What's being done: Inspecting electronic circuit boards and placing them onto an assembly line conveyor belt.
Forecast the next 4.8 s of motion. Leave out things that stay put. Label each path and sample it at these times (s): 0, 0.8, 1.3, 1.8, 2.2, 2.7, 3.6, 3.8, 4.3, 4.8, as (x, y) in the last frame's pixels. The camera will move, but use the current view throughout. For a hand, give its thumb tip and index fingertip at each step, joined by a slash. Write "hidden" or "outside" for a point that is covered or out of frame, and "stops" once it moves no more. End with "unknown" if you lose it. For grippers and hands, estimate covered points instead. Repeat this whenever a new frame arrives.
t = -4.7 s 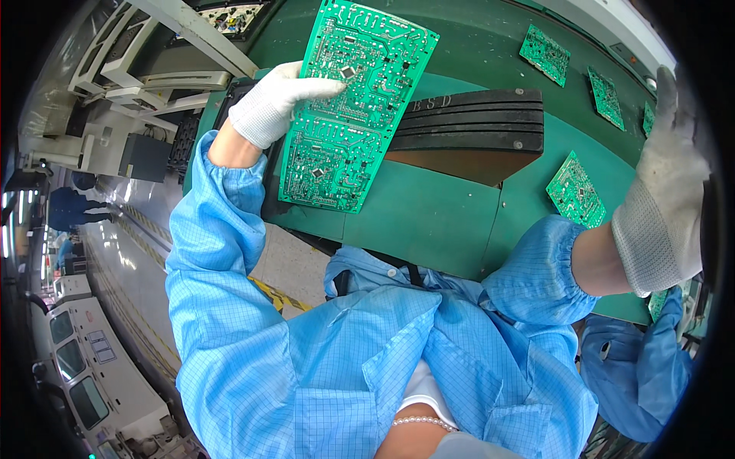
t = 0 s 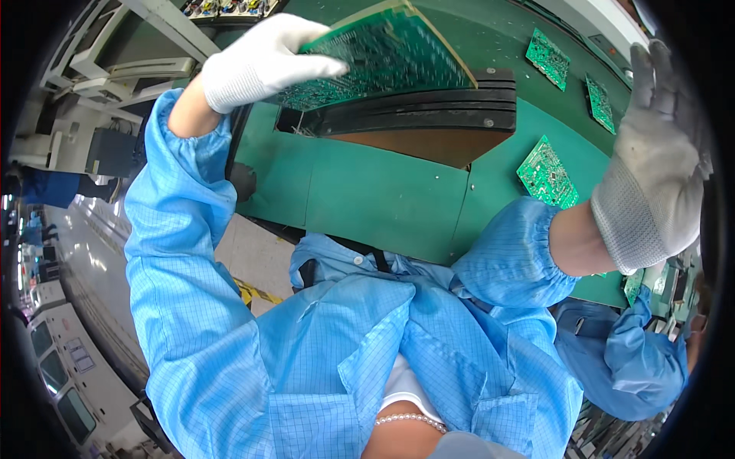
green circuit board: (373, 65) (402, 68) (333, 73) (243, 55) (366, 36) (377, 49) (378, 52) (356, 74) (350, 100) (333, 4)
left hand: (341, 66)/(341, 56) (372, 78)/(372, 61) (288, 132)/(288, 100) (183, 51)/(159, 23) (321, 145)/(328, 133) (327, 161)/(331, 145) (327, 160)/(332, 145) (302, 159)/(305, 144) (221, 115)/(255, 69) (291, 6)/(286, 3)

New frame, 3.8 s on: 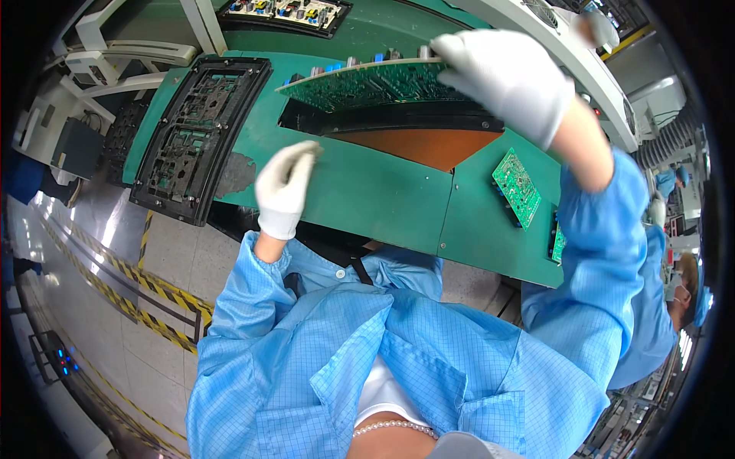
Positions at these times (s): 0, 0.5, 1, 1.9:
green circuit board: (379, 84) (396, 97) (358, 22) (352, 48)
green circuit board: hidden hidden (466, 23) (467, 64)
left hand: (303, 160)/(306, 147) (262, 89)/(291, 60) (324, 15)/(315, 11) (338, 38)/(339, 36)
right hand: (448, 76)/(444, 56) (522, 116)/(517, 80) (470, 12)/outside (469, 27)/(463, 20)

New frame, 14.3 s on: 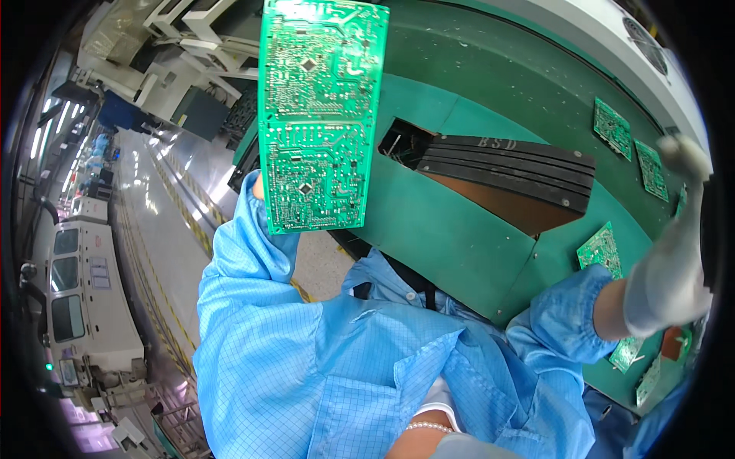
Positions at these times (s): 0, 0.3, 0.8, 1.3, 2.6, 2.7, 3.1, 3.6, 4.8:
green double circuit board panel: (319, 120) (385, 134) (428, 159) (436, 161) (442, 161) (443, 162) (455, 171) (451, 171) (449, 174)
left hand: (328, 121)/(369, 107) (378, 130)/(418, 118) (416, 138)/(452, 129) (417, 141)/(450, 129) (408, 104)/(454, 111) (391, 83)/(461, 102) (428, 124)/(466, 132) (419, 108)/(468, 112) (439, 127)/(469, 137)

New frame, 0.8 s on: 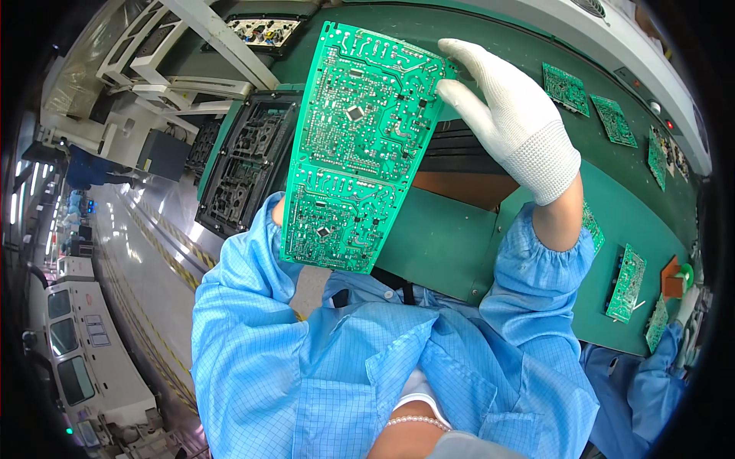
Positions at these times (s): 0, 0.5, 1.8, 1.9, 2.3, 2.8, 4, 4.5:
green double circuit board panel: (356, 158) (369, 158) (376, 157) (376, 158) (390, 163) stops
left hand: (343, 141)/(378, 124) (349, 144)/(380, 124) (333, 111)/(379, 106) (313, 95)/(383, 96) (353, 125)/(395, 123) (338, 113)/(389, 103) (362, 126)/(398, 127) (356, 119)/(396, 118)
right hand: (446, 88)/(453, 49) (452, 82)/(450, 57) (458, 73)/(455, 57) (457, 73)/(454, 59) (458, 75)/(454, 59) (455, 76)/(454, 60) stops

